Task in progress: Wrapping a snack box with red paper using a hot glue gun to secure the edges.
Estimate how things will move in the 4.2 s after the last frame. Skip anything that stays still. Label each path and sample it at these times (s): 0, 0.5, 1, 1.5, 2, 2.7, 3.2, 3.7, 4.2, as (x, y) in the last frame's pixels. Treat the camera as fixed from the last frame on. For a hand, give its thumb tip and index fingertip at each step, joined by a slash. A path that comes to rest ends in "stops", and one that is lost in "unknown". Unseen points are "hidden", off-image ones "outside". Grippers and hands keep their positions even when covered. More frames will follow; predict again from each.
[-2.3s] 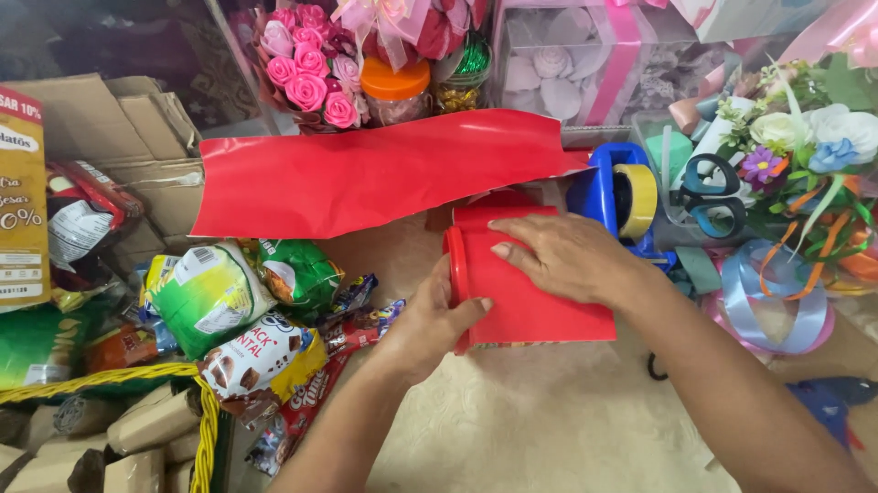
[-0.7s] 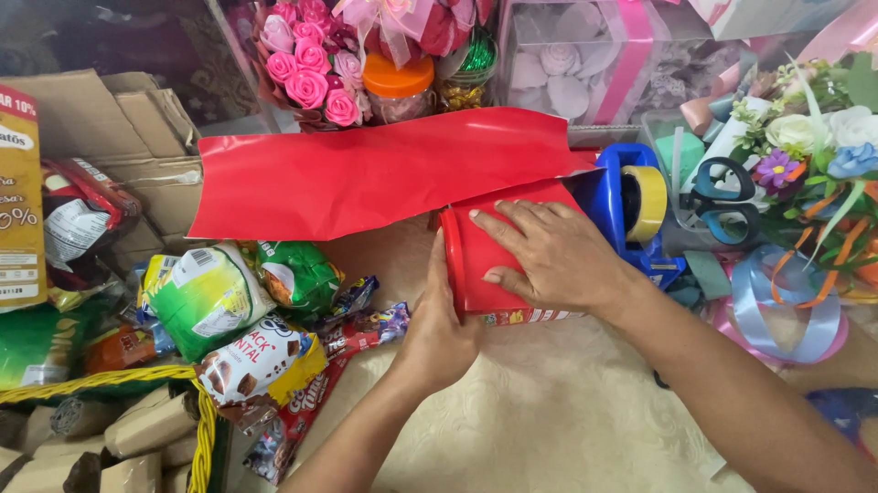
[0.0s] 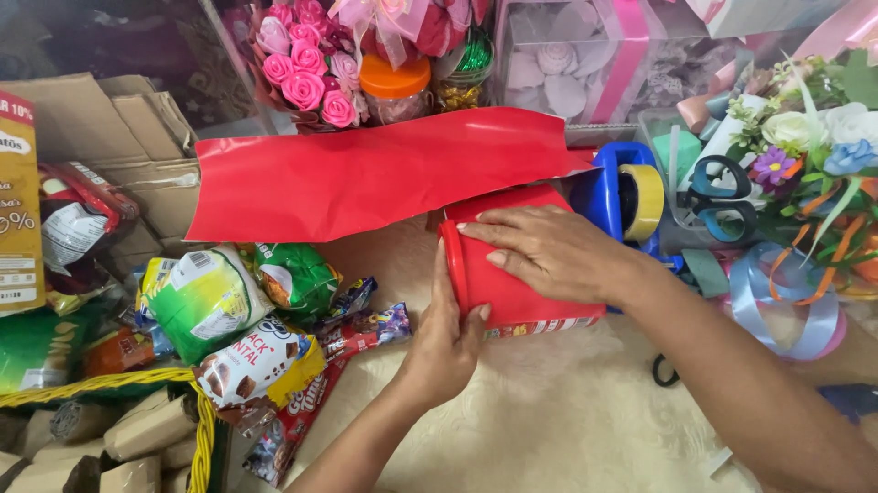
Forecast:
small red wrapping paper sheet: (521, 260) (548, 276) (549, 278) (552, 283) (544, 279) (545, 280) (552, 298) (549, 299) (550, 305)
printed snack box with red lid: (519, 289) (544, 310) (553, 313) (554, 320) (548, 317) (544, 314) (551, 325) (549, 327) (547, 334)
left hand: (485, 310)/(441, 239) (508, 328)/(469, 257) (502, 343)/(509, 262) (520, 338)/(519, 268) (521, 333)/(525, 258) (514, 346)/(525, 266) (516, 375)/(538, 279) (515, 377)/(536, 280) (497, 384)/(538, 294)
right hand: (493, 258)/(464, 228) (517, 277)/(487, 246) (522, 263)/(498, 212) (529, 260)/(503, 208) (564, 293)/(557, 247) (608, 265)/(589, 229) (614, 370)/(620, 331) (601, 327)/(602, 247) (605, 325)/(593, 264)

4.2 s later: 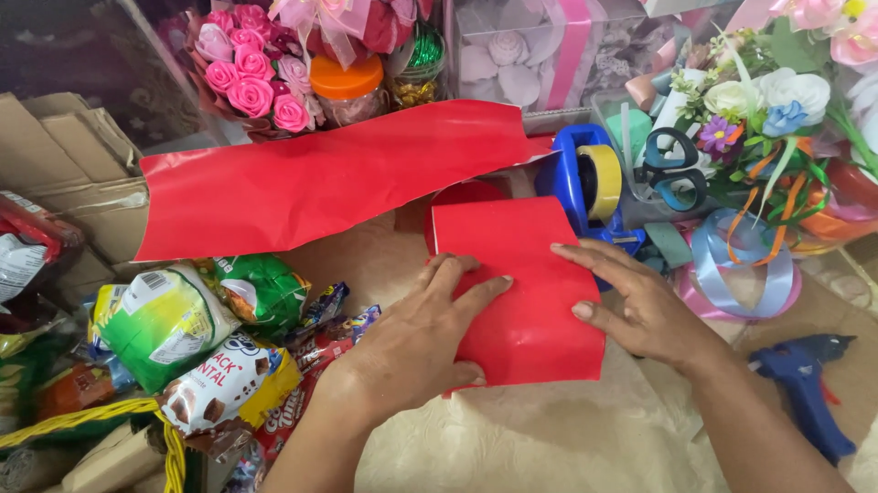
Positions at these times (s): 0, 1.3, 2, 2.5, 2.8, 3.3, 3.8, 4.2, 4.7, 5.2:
small red wrapping paper sheet: (519, 292) (515, 282) (501, 286) (503, 295) (505, 300) (506, 303) (505, 299) (505, 296) (503, 291) (490, 278)
printed snack box with red lid: (519, 320) (515, 320) (502, 319) (499, 317) (501, 320) (501, 318) (500, 317) (500, 317) (499, 317) (491, 314)
left hand: (474, 376)/(505, 281) (477, 368)/(494, 271) (479, 382)/(463, 240) (438, 394)/(441, 246) (439, 396)/(441, 246) (440, 398)/(441, 246) (440, 395)/(440, 237) (449, 389)/(443, 235) (461, 286)/(475, 258) (462, 295)/(485, 256)
right hand: (574, 305)/(557, 246) (569, 270)/(550, 235) (494, 327)/(481, 271) (475, 355)/(461, 263) (470, 358)/(449, 256) (461, 348)/(446, 252) (460, 342)/(439, 253) (460, 339)/(441, 248) (463, 303)/(469, 267) (490, 325)/(492, 296)

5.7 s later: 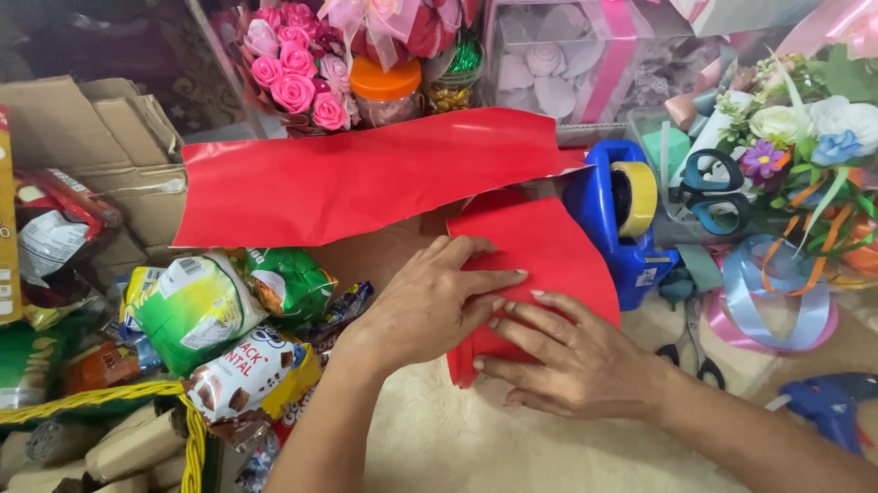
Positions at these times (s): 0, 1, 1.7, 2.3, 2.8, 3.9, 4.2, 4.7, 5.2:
left hand: (494, 299)/(521, 279) (504, 313)/(514, 260) (501, 327)/(506, 267) (497, 333)/(496, 270) (507, 336)/(501, 269) (494, 321)/(504, 276) stops
right hand: (501, 394)/(481, 359) (612, 294)/(612, 241) (589, 321)/(600, 268) (589, 341)/(602, 278) (599, 322)/(601, 263) (829, 448)/(860, 426) (829, 447)/(866, 426) (706, 342)/(712, 306) (681, 277)/(680, 259)

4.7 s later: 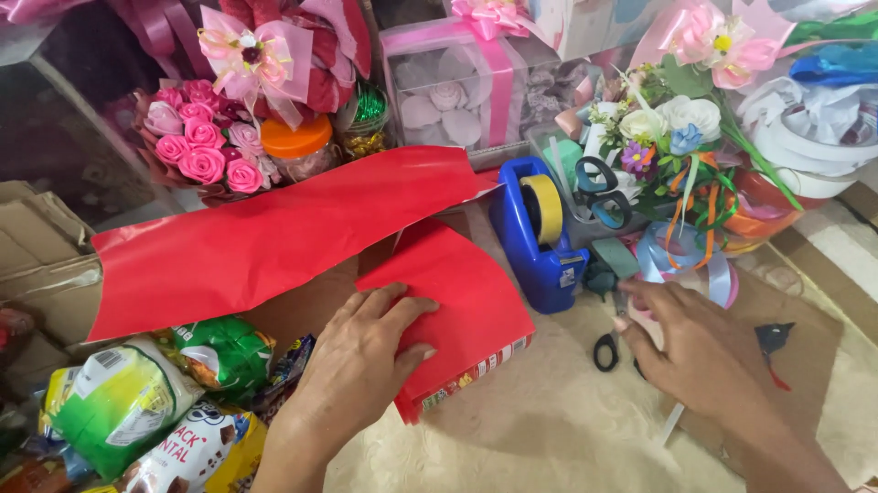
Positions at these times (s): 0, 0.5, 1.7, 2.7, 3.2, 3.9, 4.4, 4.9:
right hand: (622, 325)/(623, 291) (590, 270)/(589, 254) (581, 248)/(584, 260) (568, 272)/(579, 296) (571, 273)/(579, 295) (577, 275)/(585, 293) (584, 261)/(591, 287) (577, 273)/(581, 284)

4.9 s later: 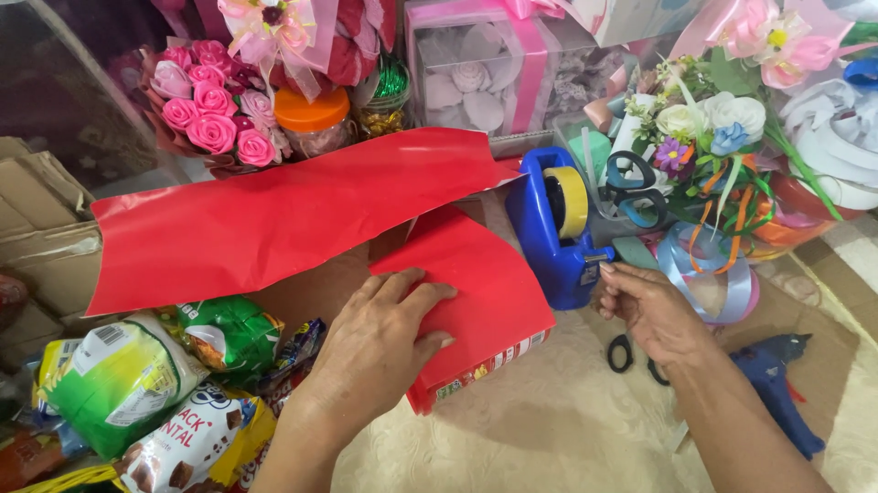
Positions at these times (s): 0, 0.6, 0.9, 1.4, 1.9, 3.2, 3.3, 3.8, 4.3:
right hand: (599, 272)/(603, 284) (587, 271)/(603, 309) (585, 273)/(605, 310) (585, 275)/(607, 310) (586, 276)/(608, 311) (592, 282)/(615, 314) (598, 274)/(620, 314) (588, 275)/(623, 306) (579, 296)/(610, 328)

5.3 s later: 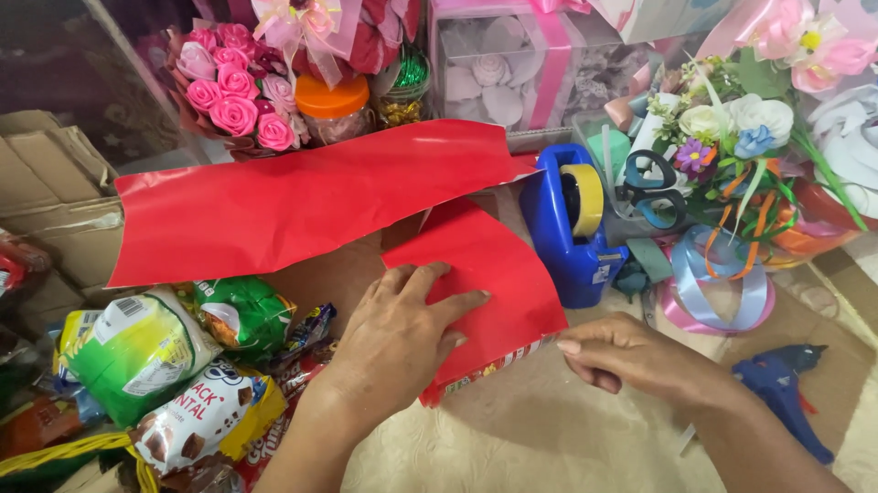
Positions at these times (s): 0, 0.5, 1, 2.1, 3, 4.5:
small red wrapping paper sheet: (476, 289) (476, 291) (473, 291) (469, 285) (460, 280) (458, 278)
printed snack box with red lid: (481, 329) (479, 325) (478, 327) (475, 321) (468, 314) (466, 312)
piece of clear tape: (550, 338) (465, 383) (464, 380) (449, 375) hidden hidden
left hand: (456, 335)/(481, 296) (458, 337)/(482, 296) (459, 339)/(482, 297) (455, 333)/(480, 292) (436, 353)/(461, 286) (437, 345)/(460, 283)
right hand: (558, 348)/(596, 379) (475, 395)/(500, 421) (469, 379)/(501, 412) (468, 376)/(473, 412) (454, 365)/(464, 395) (474, 358)/(452, 361)

